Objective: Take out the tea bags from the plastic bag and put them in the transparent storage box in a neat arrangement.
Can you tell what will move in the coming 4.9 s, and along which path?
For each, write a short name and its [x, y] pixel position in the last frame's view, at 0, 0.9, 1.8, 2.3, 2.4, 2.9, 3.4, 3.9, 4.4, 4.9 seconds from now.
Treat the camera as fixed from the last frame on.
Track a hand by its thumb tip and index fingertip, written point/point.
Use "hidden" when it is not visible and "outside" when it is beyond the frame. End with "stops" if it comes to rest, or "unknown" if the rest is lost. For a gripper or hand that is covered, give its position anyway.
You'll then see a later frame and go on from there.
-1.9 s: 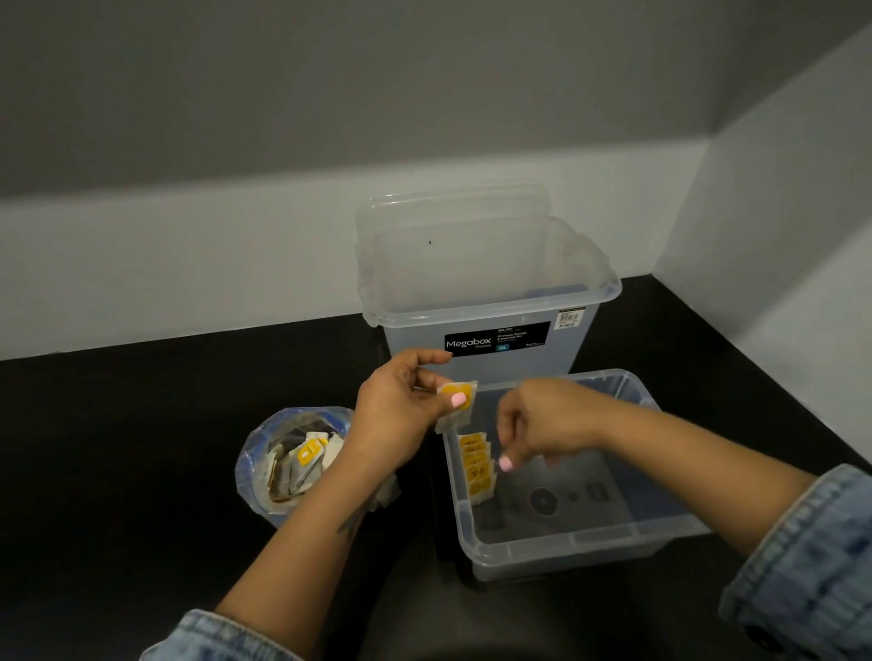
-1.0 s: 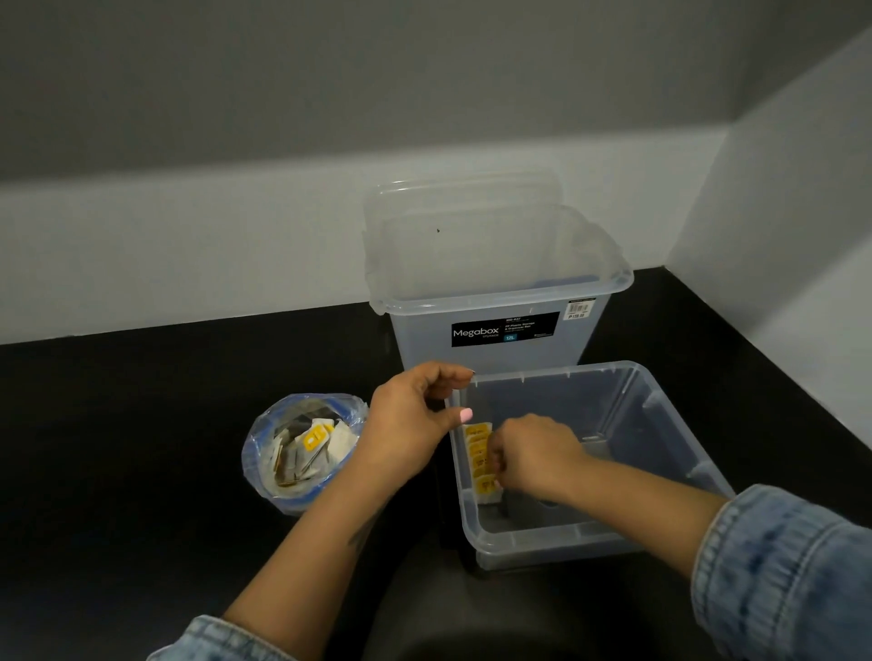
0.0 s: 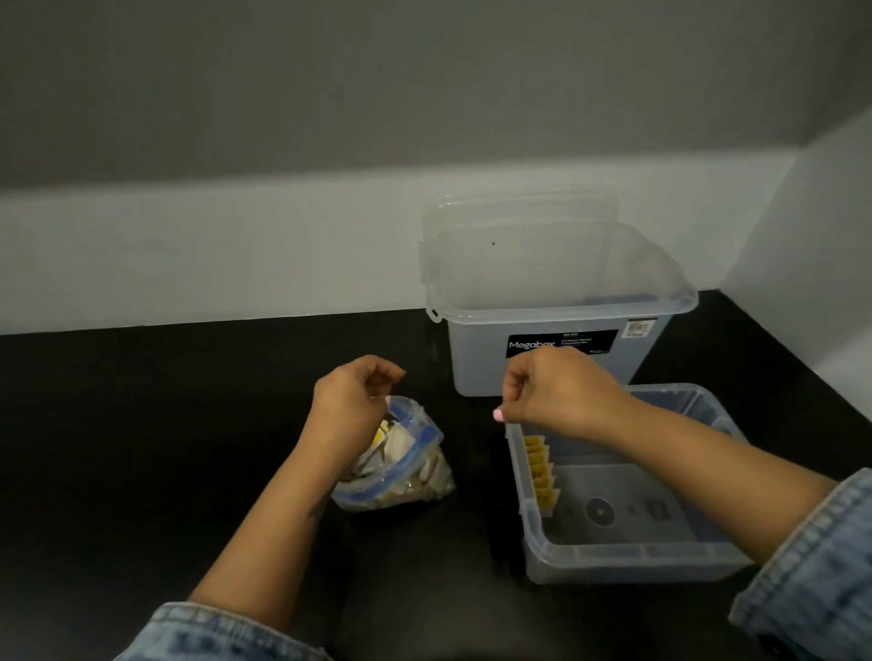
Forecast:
white tea bag with yellow tag: hidden hidden [383, 398] [411, 342] [416, 343] [437, 383] [525, 365] [575, 450] [558, 451] [562, 447]
white tea bag with yellow tag: hidden hidden [368, 387] [387, 354] [384, 350] [413, 363] [480, 350] [517, 363] [525, 379] [538, 395]
left hand: [392, 394]/[410, 372] [368, 457]/[370, 431] [382, 384]/[391, 388] [388, 348]/[408, 361] [400, 354]/[422, 354] [436, 370]/[439, 361] [469, 337]/[484, 342] [504, 353]/[514, 353] [511, 369]/[519, 370] [532, 385]/[522, 383]
right hand: [492, 413]/[508, 408] [406, 424]/[415, 424] [373, 421]/[371, 381] [398, 367]/[398, 356] [398, 365]/[392, 356] [429, 356]/[431, 341] [532, 356]/[543, 351] [586, 426]/[576, 427] [578, 430]/[564, 420] [568, 424]/[570, 415]

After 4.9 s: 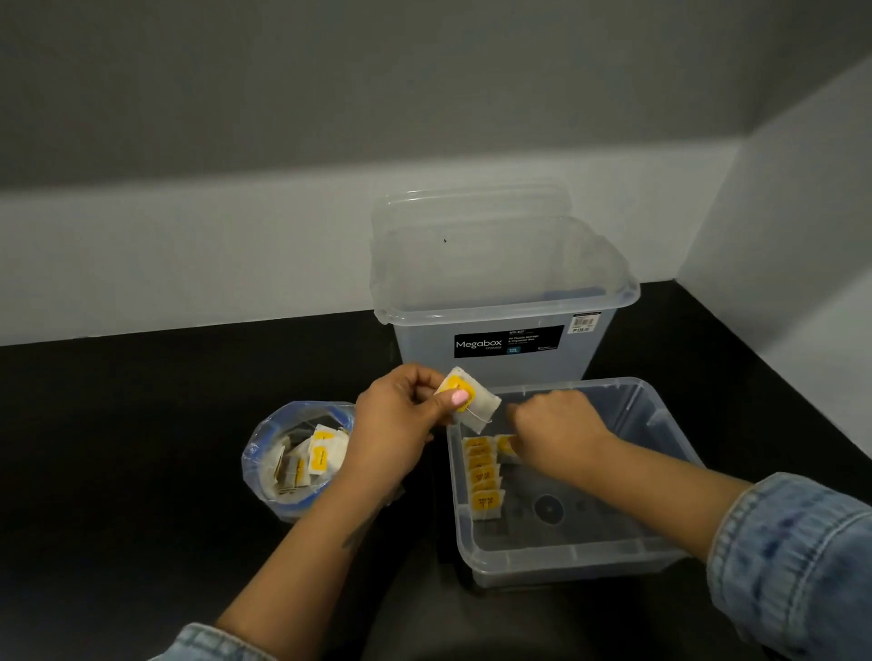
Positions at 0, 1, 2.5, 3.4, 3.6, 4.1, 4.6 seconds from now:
white tea bag with yellow tag: [469, 398] [524, 453] [512, 456] stops
left hand: [464, 388]/[455, 386] [460, 401]/[472, 373] [307, 390]/[328, 353] [258, 457]/[258, 406] [264, 452]/[266, 401] [256, 452]/[256, 400] [252, 422]/[248, 379]
right hand: [510, 424]/[514, 414] [534, 431]/[529, 431] [461, 383]/[470, 385] [281, 477]/[278, 458] [293, 481]/[300, 464] [283, 460]/[291, 451] [296, 432]/[295, 422]

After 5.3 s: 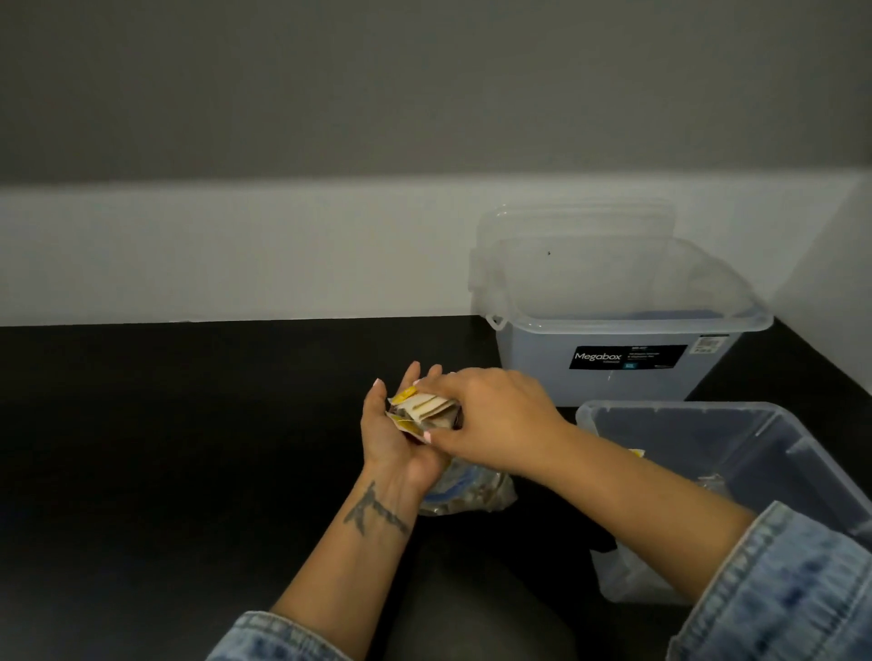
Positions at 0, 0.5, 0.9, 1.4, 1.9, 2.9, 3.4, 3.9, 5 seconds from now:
white tea bag with yellow tag: [409, 397] [474, 407] [496, 431] [522, 428] [622, 386] [638, 480] [652, 479] stops
white tea bag with yellow tag: [424, 405] [471, 420] [483, 439] [493, 440] [529, 430] [539, 442] [535, 440] [563, 435] [692, 457]
white tea bag with yellow tag: hidden [480, 456] [493, 472] [505, 474] [544, 466] [557, 468] [556, 469] [576, 472] [546, 457]
white tea bag with yellow tag: [410, 427] [454, 450] [464, 462] [472, 462] [510, 460] [522, 467] [518, 464] [540, 470] [517, 459]
left hand: [389, 374]/[429, 360] [451, 376]/[503, 386] [455, 386]/[527, 420] [466, 384]/[550, 421] [526, 399]/[575, 397] [552, 408]/[570, 392] [523, 395]/[574, 395] [551, 399]/[601, 415] [522, 390]/[559, 385]
right hand: [418, 422]/[405, 370] [480, 383]/[458, 372] [495, 430]/[454, 391] [512, 436]/[478, 407] [609, 372]/[605, 362] [646, 456]/[632, 457] [623, 407]/[625, 403] [545, 413]/[529, 400] [686, 447]/[690, 442]

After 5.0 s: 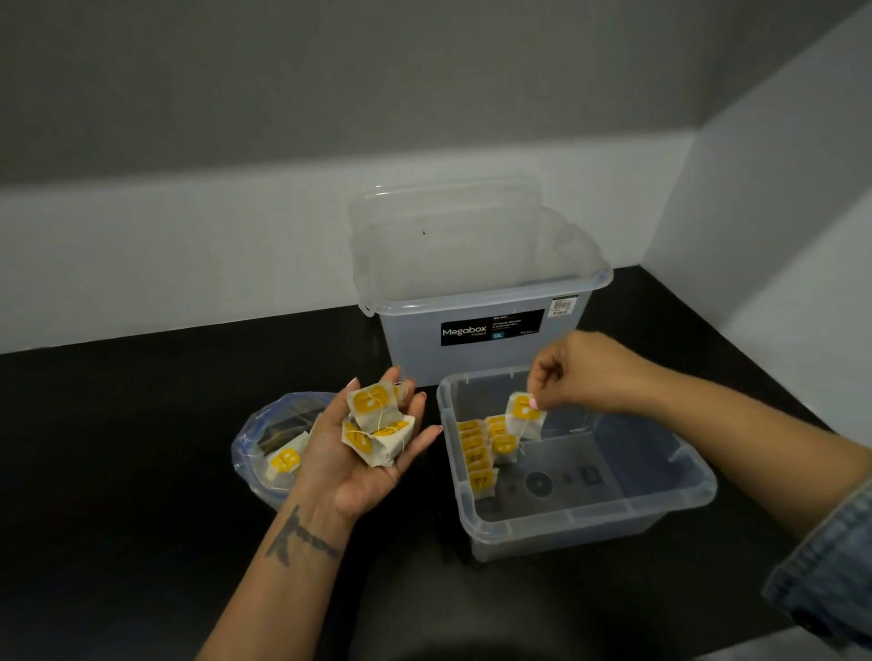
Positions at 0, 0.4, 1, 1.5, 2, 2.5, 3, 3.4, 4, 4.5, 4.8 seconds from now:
white tea bag with yellow tag: [525, 416] [508, 456] stops
white tea bag with yellow tag: [375, 405] [375, 407] [379, 399] [387, 401] [423, 350] [530, 433] [509, 468] [510, 470] hidden hidden hidden
white tea bag with yellow tag: hidden hidden hidden hidden [385, 391] [395, 388] [394, 391] [397, 391] [400, 394] stops
white tea bag with yellow tag: [392, 438] [393, 439] [399, 431] [412, 433] [401, 420] [403, 417] [402, 420] [407, 420] [408, 424] [418, 424] [416, 423]
white tea bag with yellow tag: [362, 444] [362, 447] [367, 439] [379, 438] [372, 435] [374, 434] [372, 437] [376, 436] [377, 441] [387, 440] [384, 441]
left hand: [365, 375]/[401, 365] [363, 378]/[401, 368] [368, 370]/[408, 362] [381, 370]/[424, 369] [370, 368]/[409, 364] [375, 370]/[410, 359] [370, 371]/[408, 363] [372, 371]/[412, 362] [377, 374]/[416, 365] [387, 374]/[427, 365] [383, 373]/[425, 365]
right hand: [525, 407]/[526, 402] [514, 439]/[511, 442] [500, 417]/[503, 407] [373, 378]/[379, 370] [434, 327]/[437, 321] [527, 424]/[529, 420] [510, 447]/[509, 450] [525, 460]/[532, 452] [523, 480]/[494, 485] [517, 501]/[471, 492] [507, 505]/[473, 492]

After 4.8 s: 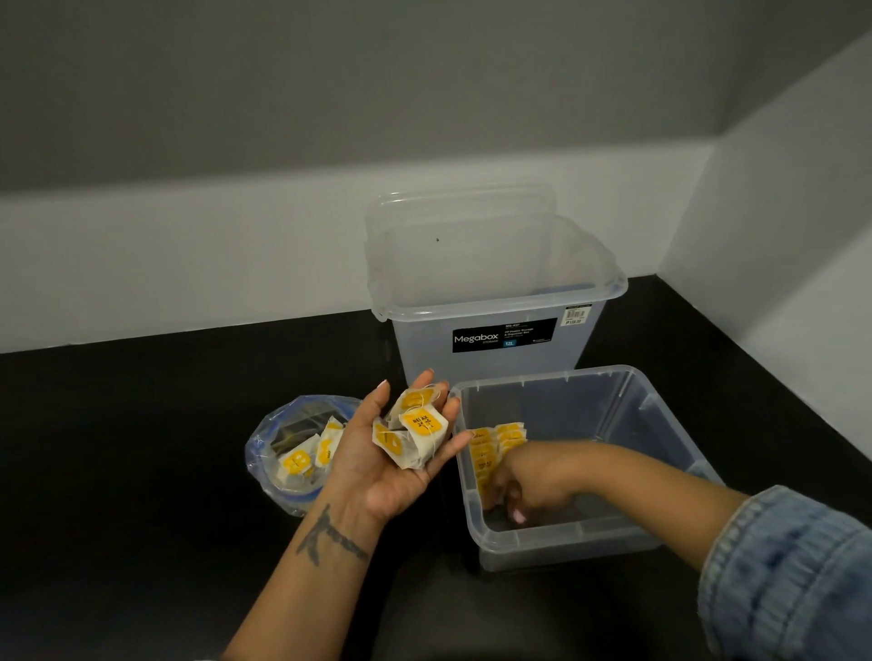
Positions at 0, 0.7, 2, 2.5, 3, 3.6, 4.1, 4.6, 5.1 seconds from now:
white tea bag with yellow tag: [414, 401] [446, 368] [521, 489] stops
white tea bag with yellow tag: [425, 429] [456, 424] [436, 417] [479, 405] [518, 371] [568, 445] [543, 441] [538, 435] [540, 434]
white tea bag with yellow tag: [394, 446] [421, 442] [404, 438] [443, 427] [473, 430] [425, 432] [418, 444] [419, 438] [423, 435]
left hand: [394, 379]/[435, 371] [421, 374]/[466, 375] [400, 376]/[443, 371] [441, 363]/[487, 362] [477, 367]/[525, 373] [423, 371]/[464, 363] [414, 382]/[455, 378] [413, 378]/[455, 373] [415, 375]/[459, 368]
right hand: [515, 515]/[481, 500] [451, 345]/[449, 342] [512, 478]/[516, 463] [478, 387]/[451, 359] [516, 354]/[517, 348] [569, 420]/[554, 421] [554, 419]/[539, 408] [551, 417]/[532, 398] [556, 428]/[555, 429]

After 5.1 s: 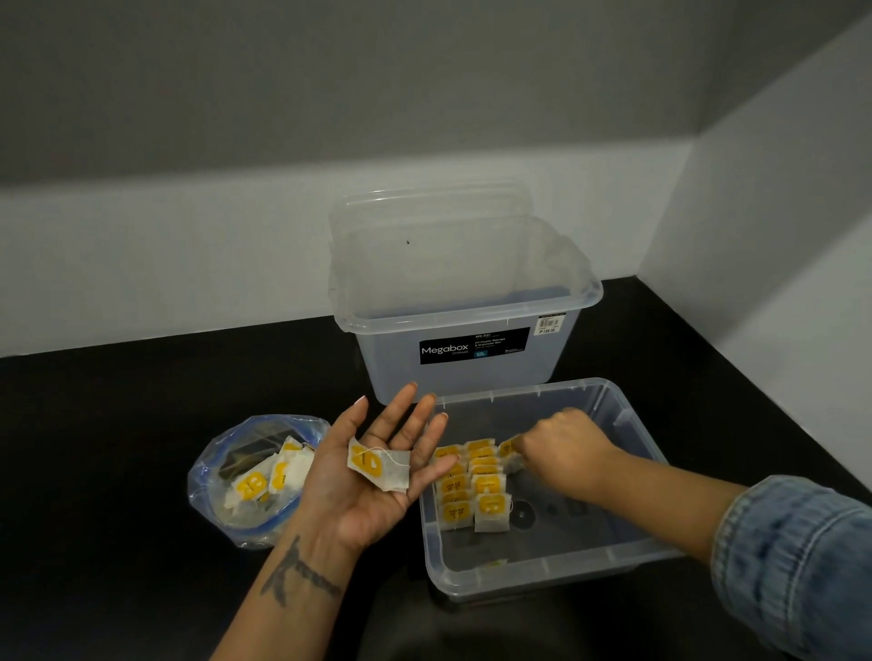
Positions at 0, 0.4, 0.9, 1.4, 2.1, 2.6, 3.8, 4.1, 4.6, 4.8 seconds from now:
white tea bag with yellow tag: [377, 465] [379, 463] [397, 448] [442, 448] [463, 390] [532, 411] [513, 468] [513, 468] hidden hidden
left hand: [371, 397]/[419, 389] [374, 395]/[421, 390] [389, 380]/[438, 377] [436, 354]/[498, 380] [456, 367]/[481, 374] [489, 430]/[479, 367] [391, 425]/[399, 381] [250, 425]/[265, 396] [232, 490]/[241, 445] [231, 488]/[240, 446]
right hand: [528, 445]/[528, 445] [526, 455]/[522, 454] [538, 454]/[535, 456] [426, 445]/[397, 397] [452, 375]/[457, 365] [532, 402]/[533, 396] [505, 430]/[512, 426] [411, 400]/[421, 391] [294, 451]/[275, 448] [291, 464]/[290, 466]

